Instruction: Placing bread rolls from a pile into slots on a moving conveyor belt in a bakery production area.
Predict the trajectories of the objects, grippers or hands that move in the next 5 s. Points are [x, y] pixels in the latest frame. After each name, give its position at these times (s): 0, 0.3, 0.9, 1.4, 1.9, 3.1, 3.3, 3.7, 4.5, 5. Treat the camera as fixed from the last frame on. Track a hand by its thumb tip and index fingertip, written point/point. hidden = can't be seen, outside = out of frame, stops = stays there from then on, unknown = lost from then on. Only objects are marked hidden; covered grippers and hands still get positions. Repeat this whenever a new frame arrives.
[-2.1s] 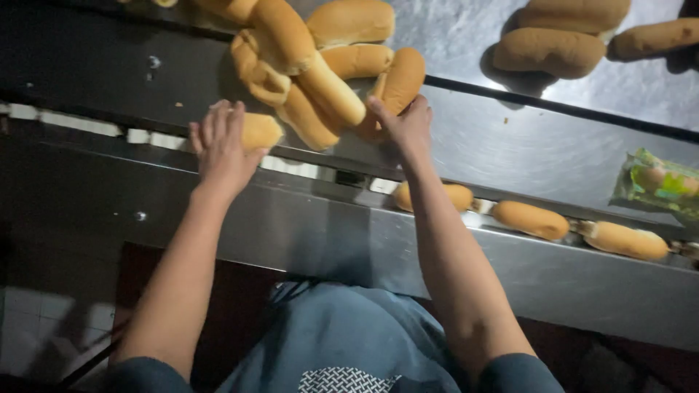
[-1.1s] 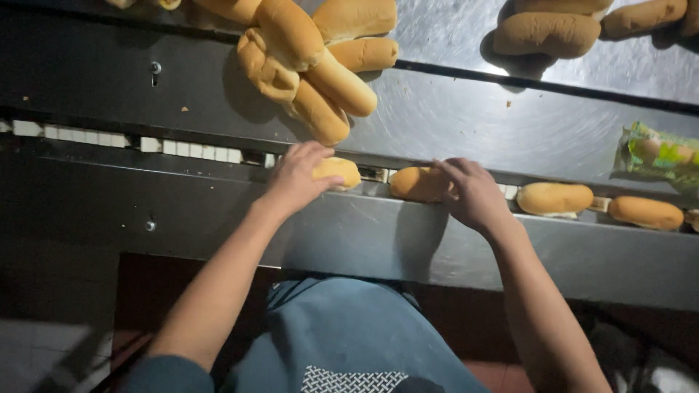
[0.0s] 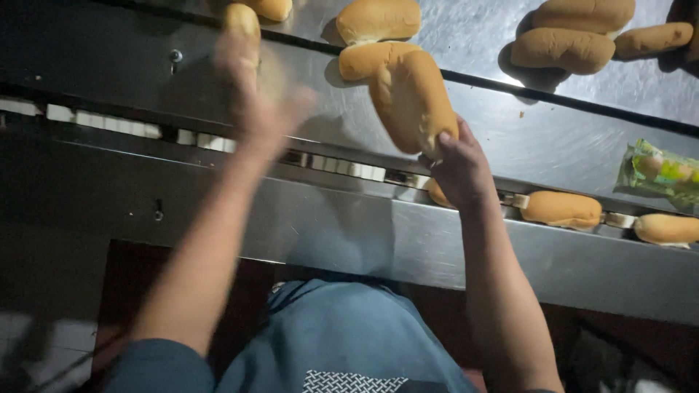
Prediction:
bread roll: [428, 98] [437, 138] [446, 189] outside outside outside outside outside hidden hidden
bread roll: [395, 107] [355, 138] [374, 168] [459, 179] [459, 179] [459, 179] [459, 179] [459, 179] hidden hidden
bread roll: [241, 27] [295, 56] [295, 56] [295, 56] [305, 127] outside stops
dented bread roll: [303, 88] [307, 92] [307, 92] [317, 98] [321, 172] [418, 170] outside stops
bread roll: [561, 50] [561, 50] [561, 50] [561, 50] [561, 50] [561, 50] [561, 50] [562, 33] [334, 146] [445, 185]
bread roll: [584, 13] [584, 13] [584, 13] [584, 13] [584, 13] [584, 13] [584, 13] [604, 26] [467, 135] [519, 196]
bread roll: hidden hidden hidden hidden hidden hidden hidden hidden [431, 166] [462, 138]
left hand: [318, 90]/[246, 28] [364, 136]/[341, 95] [364, 186]/[380, 164] [329, 120]/[320, 93] [306, 193]/[318, 169] [433, 198]/[433, 173] [525, 112]/[547, 61] [522, 82]/[565, 40] [304, 176]/[302, 138] [402, 199]/[419, 177]
right hand: [442, 137]/[437, 115] [457, 168]/[459, 139] [482, 201]/[478, 184] [398, 107]/[398, 67] [310, 144]/[314, 118] [533, 166]/[540, 145] [615, 43]/[638, 25] [564, 40]/[571, 24] [448, 158]/[463, 121] [514, 214]/[507, 188]

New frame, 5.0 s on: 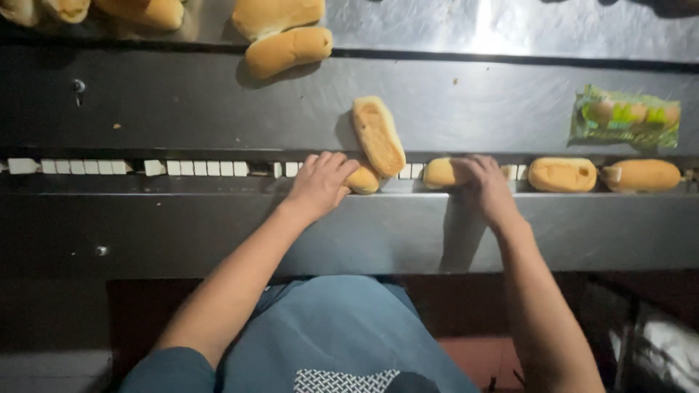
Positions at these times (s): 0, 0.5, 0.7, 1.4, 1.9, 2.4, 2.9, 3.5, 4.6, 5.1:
bread roll: [288, 51] [288, 51] [296, 48] [281, 179] [342, 154] stops
bread roll: [278, 13] [278, 13] [278, 13] [278, 13] [281, 4] [208, 130] [191, 185] [543, 174] stops
bread roll: [355, 178] [482, 173] [482, 173] [482, 173] [482, 173] [482, 173] [482, 173] [482, 173] hidden hidden
bread roll: [448, 172] [593, 174] [593, 174] [593, 174] [593, 174] hidden hidden hidden hidden hidden
bread roll: [378, 135] [378, 135] [361, 103] [395, 182] [444, 140] [444, 140] [444, 140] [444, 140] hidden hidden
bread roll: hidden hidden hidden hidden hidden [308, 33] [317, 93] [504, 136] [644, 175] [644, 175]
bread roll: hidden hidden hidden hidden hidden [313, 3] [277, 67] [483, 108] [425, 167] [452, 172]
bread roll: hidden hidden hidden hidden hidden [441, 1] [441, 1] [441, 1] [441, 1] [430, 36]
bread roll: hidden hidden hidden hidden hidden outside [381, 40] [381, 40] [381, 40] [365, 67]
left hand: [346, 192]/[356, 167] [312, 107]/[298, 73] [307, 76]/[285, 19] [284, 189]/[285, 164] [294, 31]/outside [232, 158]/[205, 129] [248, 173]/[232, 134] [392, 70]/[350, 82] [359, 184]/[362, 172] [371, 92]/[378, 53]
right hand: [465, 187]/[453, 162] [387, 156]/[409, 111] [379, 127]/[387, 90] [427, 172]/[433, 166] outside [362, 85]/[370, 44] [378, 109]/[383, 85] [449, 169]/[442, 149] [491, 103]/[497, 82] [406, 34]/[425, 65]

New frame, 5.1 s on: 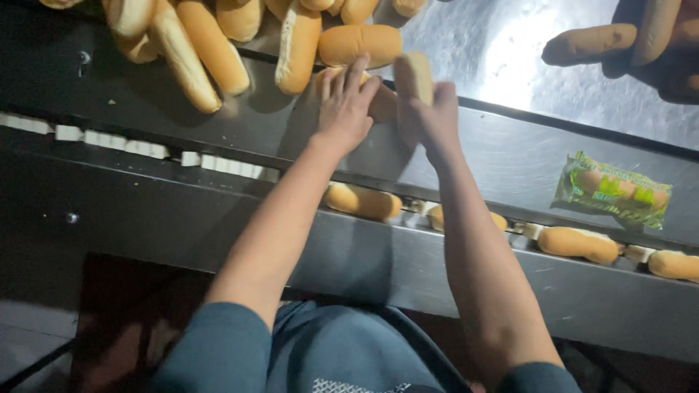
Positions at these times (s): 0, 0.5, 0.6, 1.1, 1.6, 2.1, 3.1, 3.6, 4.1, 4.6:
bread roll: [414, 79] [317, 181] [286, 195] [510, 257] [510, 257] [510, 257] [510, 257] [510, 257] hidden hidden
bread roll: [358, 93] [273, 119] [273, 119] [266, 155] [281, 221] [421, 282] [421, 282] [421, 282] [421, 282] hidden
bread roll: [297, 49] [243, 90] [216, 84] [227, 138] [214, 192] [483, 244] stops
bread roll: [360, 46] [360, 46] [360, 46] [360, 46] [360, 46] [360, 46] [135, 180] [168, 188] [243, 180] [243, 180]
bread roll: hidden hidden hidden hidden hidden hidden [212, 188] [271, 215] [353, 223] [353, 223]
bread roll: [186, 60] [186, 60] [186, 60] [186, 60] [186, 60] [186, 60] [186, 60] [186, 60] [220, 78] [183, 154]
bread roll: [214, 48] [214, 48] [214, 48] [214, 48] [214, 48] [214, 48] [214, 48] [214, 48] [247, 72] [305, 155]
left hand: [364, 117]/[377, 81] [230, 85]/[230, 75] [201, 81]/[210, 79] [238, 114]/[254, 104] [238, 189]/[243, 166] [289, 91]/[274, 62] [171, 190]/[164, 152] [224, 156]/[212, 129] [262, 91]/[198, 69] [187, 139]/[184, 129]
right hand: [399, 70]/[415, 102] [339, 188]/[343, 159] [313, 206]/[314, 175] [300, 165]/[311, 140] [332, 211]/[324, 178] [410, 111]/[423, 91] [333, 190]/[314, 162] [353, 208]/[357, 175] [332, 152]/[340, 132] [302, 182]/[316, 154]

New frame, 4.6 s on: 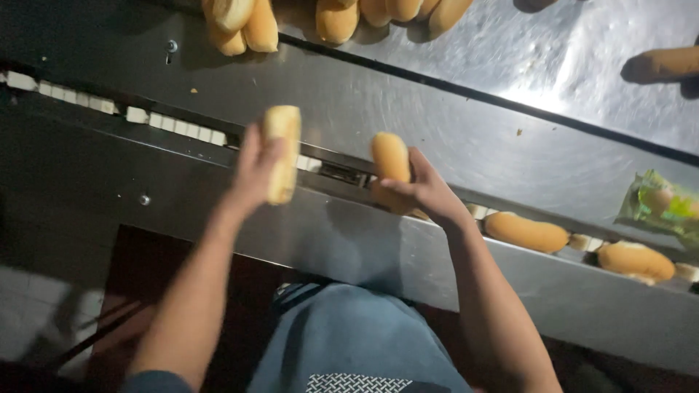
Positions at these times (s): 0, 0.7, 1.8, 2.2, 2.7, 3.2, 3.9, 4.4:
bread roll: [281, 153] [284, 165] [441, 187] stops
bread roll: [391, 162] [379, 193] [556, 230] [556, 230] [556, 230] [556, 230] hidden hidden
bread roll: hidden hidden [349, 91] [313, 152] [268, 157] [296, 169] [345, 181] [389, 184]
bread roll: hidden hidden [428, 92] [339, 180] [305, 177] [373, 194] [426, 205] [654, 253]
bread roll: hidden hidden [458, 98] [365, 149] [393, 192] [656, 258] stops
bread roll: hidden hidden [385, 13] [385, 13] [385, 13] [385, 13] [385, 13] outside
left hand: [278, 138]/[271, 127] [285, 174]/[298, 152] [358, 93]/[327, 68] [318, 162]/[317, 128] [274, 159]/[270, 135] [304, 183]/[296, 147] [332, 187]/[345, 172] [417, 33]/outside
right hand: [381, 187]/[391, 160] [394, 207]/[396, 180] [448, 110]/[460, 100] [354, 161]/[369, 150] [403, 212]/[407, 178] [364, 198]/[371, 176] [418, 218]/[425, 195] [521, 22]/outside

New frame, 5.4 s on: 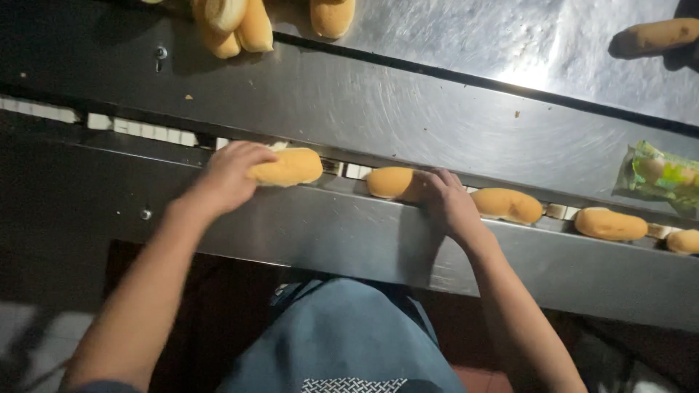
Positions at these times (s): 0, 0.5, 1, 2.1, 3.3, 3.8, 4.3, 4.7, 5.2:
bread roll: [286, 167] [697, 223] [697, 223] [697, 223] [697, 223] [697, 223] hidden hidden hidden
bread roll: [399, 183] [470, 191] [470, 191] [470, 191] hidden hidden hidden hidden hidden
bread roll: hidden hidden hidden [322, 163] [615, 220] stops
bread roll: hidden hidden hidden [426, 179] [691, 205] [691, 205] [691, 205] [691, 205] hidden
bread roll: hidden hidden hidden hidden [363, 32] [325, 169] [406, 163] stops
bread roll: hidden hidden hidden hidden [485, 26] [423, 184] [530, 180] stops
bread roll: hidden hidden hidden hidden [303, 42] [303, 42] [303, 42] [353, 87] [238, 157]
bread roll: hidden hidden hidden hidden [392, 100] [392, 100] [392, 100] [389, 91] [340, 174]
left hand: [250, 180]/[272, 161] [413, 42]/[414, 13] outside [328, 162]/[323, 138] [343, 27]/[292, 12] [304, 186]/[323, 158] [343, 134]/[336, 113] [361, 119]/[340, 77] [233, 180]/[233, 144]
right hand: [426, 202]/[416, 173] [516, 95]/[518, 85] outside [453, 201]/[449, 171] [467, 38]/[470, 35] [420, 203]/[414, 176] [453, 166]/[462, 145] [378, 131]/[405, 86] [370, 193]/[361, 158]

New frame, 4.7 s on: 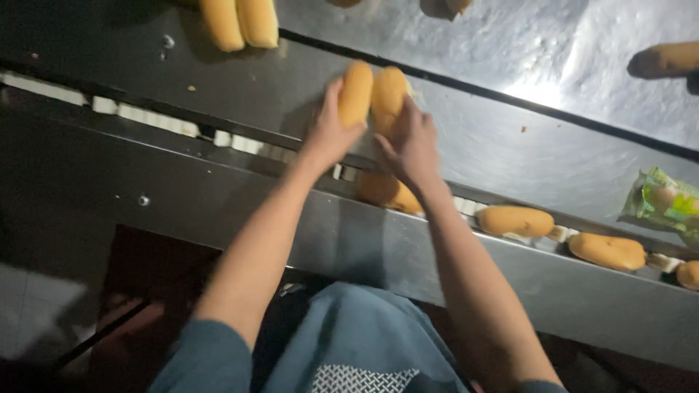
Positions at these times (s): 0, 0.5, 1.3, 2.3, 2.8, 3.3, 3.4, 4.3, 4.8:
bread roll: [354, 94] [234, 156] [587, 234] [587, 234] [587, 234] [587, 234] [587, 234] [587, 234] hidden
bread roll: [390, 100] [329, 183] [490, 209] [490, 209] [490, 209] [490, 209] [490, 209] hidden hidden
bread roll: [222, 22] [222, 22] [227, 2] [222, 125] [324, 169] stops
bread roll: [258, 21] [258, 21] [262, 9] [309, 161] [442, 185] stops
bread roll: hidden hidden hidden hidden outside outside outside [209, 138] [278, 152]
bread roll: hidden hidden outside outside outside outside outside [337, 172] [410, 185]
left hand: [362, 125]/[343, 83] [229, 177]/[233, 141] [284, 16]/outside [229, 142]/[230, 108] [287, 124]/[291, 103] [368, 9]/outside [371, 10]/outside [202, 138]/[159, 116] [256, 66]/[215, 22]
right hand: [378, 139]/[408, 96] [362, 202]/[357, 166] [385, 142]/[382, 126] [324, 178]/[322, 149] [395, 145]/[405, 123] [448, 2]/outside [438, 47]/[458, 10] [363, 194]/[356, 164] [427, 129]/[436, 106]

